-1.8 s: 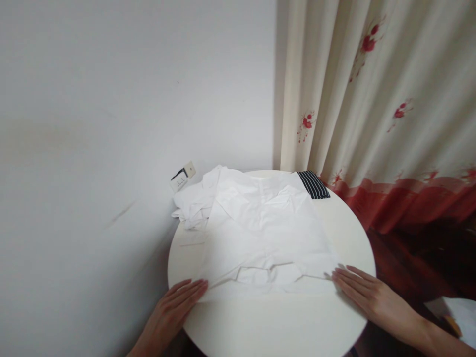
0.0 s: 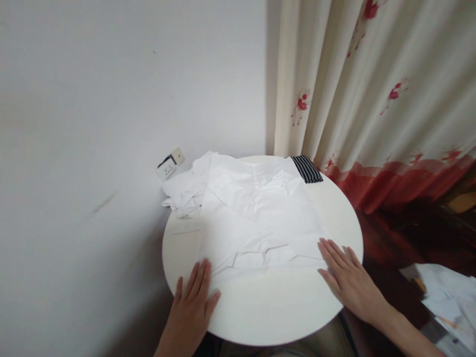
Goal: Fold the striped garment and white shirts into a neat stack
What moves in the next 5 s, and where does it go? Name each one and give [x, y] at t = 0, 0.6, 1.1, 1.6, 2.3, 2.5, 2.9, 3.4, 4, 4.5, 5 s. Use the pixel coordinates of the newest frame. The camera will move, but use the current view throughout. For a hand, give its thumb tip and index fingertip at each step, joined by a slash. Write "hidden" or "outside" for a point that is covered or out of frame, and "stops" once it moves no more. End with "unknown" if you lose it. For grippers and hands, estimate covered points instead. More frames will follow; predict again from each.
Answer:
white shirt: [260, 220] [260, 218] [260, 218] [260, 228] [263, 248] [262, 238] [261, 226] stops
left hand: [215, 292]/[213, 266] [186, 294]/[208, 280] [189, 288]/[202, 274] [173, 298]/[188, 284] [161, 297]/[163, 309] unknown
right hand: [322, 271]/[318, 245] [343, 268]/[325, 259] [344, 263]/[328, 255] [357, 256]/[341, 249] [369, 261]/[368, 268] [328, 220]/[341, 230] [309, 211]/[314, 218] [307, 208]/[310, 214] [263, 235]/[259, 218] [306, 221]/[307, 205] [319, 259]/[305, 248]

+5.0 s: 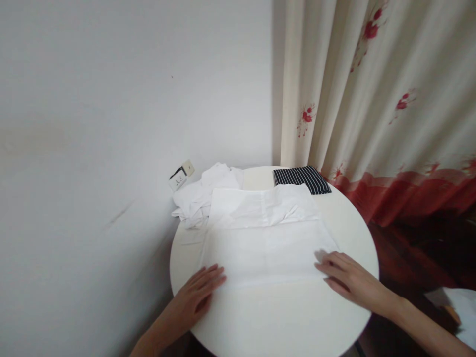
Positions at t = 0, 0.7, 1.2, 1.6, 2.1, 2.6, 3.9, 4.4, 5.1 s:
white shirt: [268, 237] [272, 274] [273, 271] [271, 267] [271, 266] [273, 267] [273, 269] [275, 283] [271, 251]
left hand: [209, 294]/[225, 276] [188, 343]/[203, 323] [215, 258]/[214, 258] [215, 252]/[212, 258] [216, 251]/[212, 257] [268, 282]/[272, 257] [191, 338]/[207, 313] [174, 346]/[190, 338] [202, 227]/[203, 229]
right hand: [330, 276]/[315, 264] [367, 322]/[363, 325] [326, 244]/[327, 247] [324, 241]/[329, 247] [318, 240]/[323, 245] [292, 265]/[281, 245] [368, 320]/[348, 296] [394, 319]/[374, 304] [331, 211]/[330, 213]

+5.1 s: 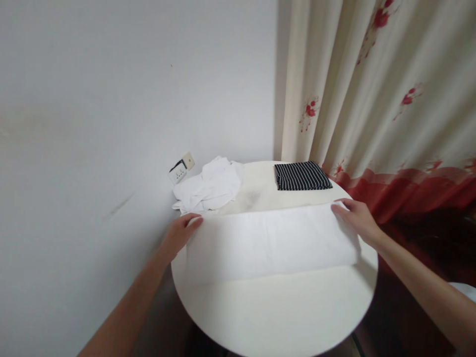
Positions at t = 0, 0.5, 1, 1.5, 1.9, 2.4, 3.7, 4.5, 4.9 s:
white shirt: [271, 244] [265, 239] [264, 239] [263, 236] [263, 237] [267, 235] [262, 235] [268, 235] [263, 237]
left hand: [203, 219]/[203, 222] [212, 221]/[211, 225] [207, 225]/[210, 222] [295, 246]/[296, 226] [286, 235]/[283, 219] [264, 212]/[264, 209] [262, 205]/[267, 206] [266, 224]/[263, 210] [213, 236]/[210, 223]
right hand: [332, 206]/[331, 207] [317, 201]/[316, 204] [309, 199]/[310, 201] [307, 193]/[307, 194] [304, 198]/[304, 198] [309, 200]/[308, 199] [293, 207]/[292, 197] [281, 216]/[278, 205] [304, 202]/[304, 194]

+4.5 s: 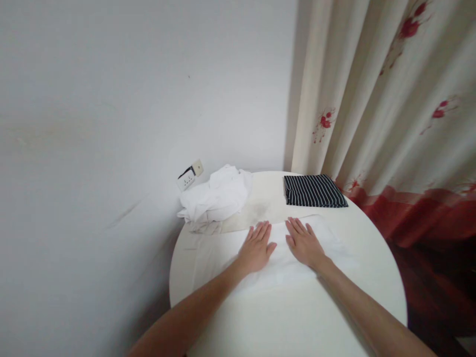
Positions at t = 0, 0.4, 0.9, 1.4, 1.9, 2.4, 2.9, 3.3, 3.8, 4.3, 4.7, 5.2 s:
white shirt: [274, 256] [269, 258] [273, 256] [270, 256] [280, 264] [277, 261] [277, 262] [274, 265] [282, 265] [280, 263] [281, 260] [284, 259]
left hand: [273, 244]/[270, 226] [215, 251]/[214, 236] [284, 257]/[282, 238] [276, 274]/[278, 252] [279, 258]/[282, 241] [252, 247]/[255, 232] [245, 266]/[249, 247] [208, 271]/[206, 254] [213, 264]/[209, 262] [214, 258]/[211, 236] [237, 234]/[243, 214] [240, 235]/[247, 216]
right hand: [290, 236]/[287, 222] [316, 222]/[316, 211] [282, 249]/[275, 235] [309, 231]/[309, 218] [309, 243]/[307, 227] [286, 251]/[285, 234] [308, 260]/[308, 241] [327, 259]/[326, 241] [267, 273]/[265, 252] [267, 273]/[270, 250] [271, 268]/[271, 250] [272, 247]/[269, 232]

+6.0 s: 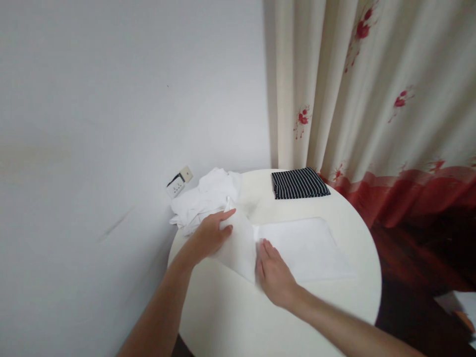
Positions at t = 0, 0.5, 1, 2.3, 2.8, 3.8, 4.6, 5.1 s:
white shirt: [275, 249] [273, 248] [273, 247] [285, 241] [287, 250] [289, 254] [292, 256] [291, 260]
left hand: [229, 225]/[234, 209] [231, 225]/[236, 208] [236, 224]/[242, 208] [254, 262]/[258, 235] [245, 271]/[264, 247] [288, 279]/[312, 271] [307, 307]/[319, 285] [281, 223]/[283, 221]
right hand: [258, 259]/[257, 239] [253, 249]/[257, 235] unknown

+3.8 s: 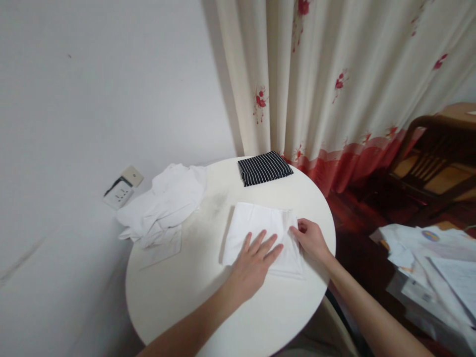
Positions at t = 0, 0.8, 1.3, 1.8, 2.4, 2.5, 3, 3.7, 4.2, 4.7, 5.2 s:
white shirt: [263, 238] [265, 239] [265, 242] [256, 235] [254, 235] [254, 234] [254, 232] [258, 233] [253, 233] [258, 232] [253, 234]
left hand: [264, 260]/[284, 246] [283, 280]/[291, 257] [252, 210]/[254, 208] [231, 214]/[230, 209] [253, 257]/[254, 234] [249, 269]/[252, 240] [231, 268]/[246, 238] [228, 274]/[253, 253] [237, 276]/[252, 254] [255, 226]/[253, 212] [245, 224]/[244, 211]
right hand: [292, 227]/[291, 226] [285, 227]/[282, 209] [277, 231]/[279, 213] [260, 217]/[257, 203] unknown

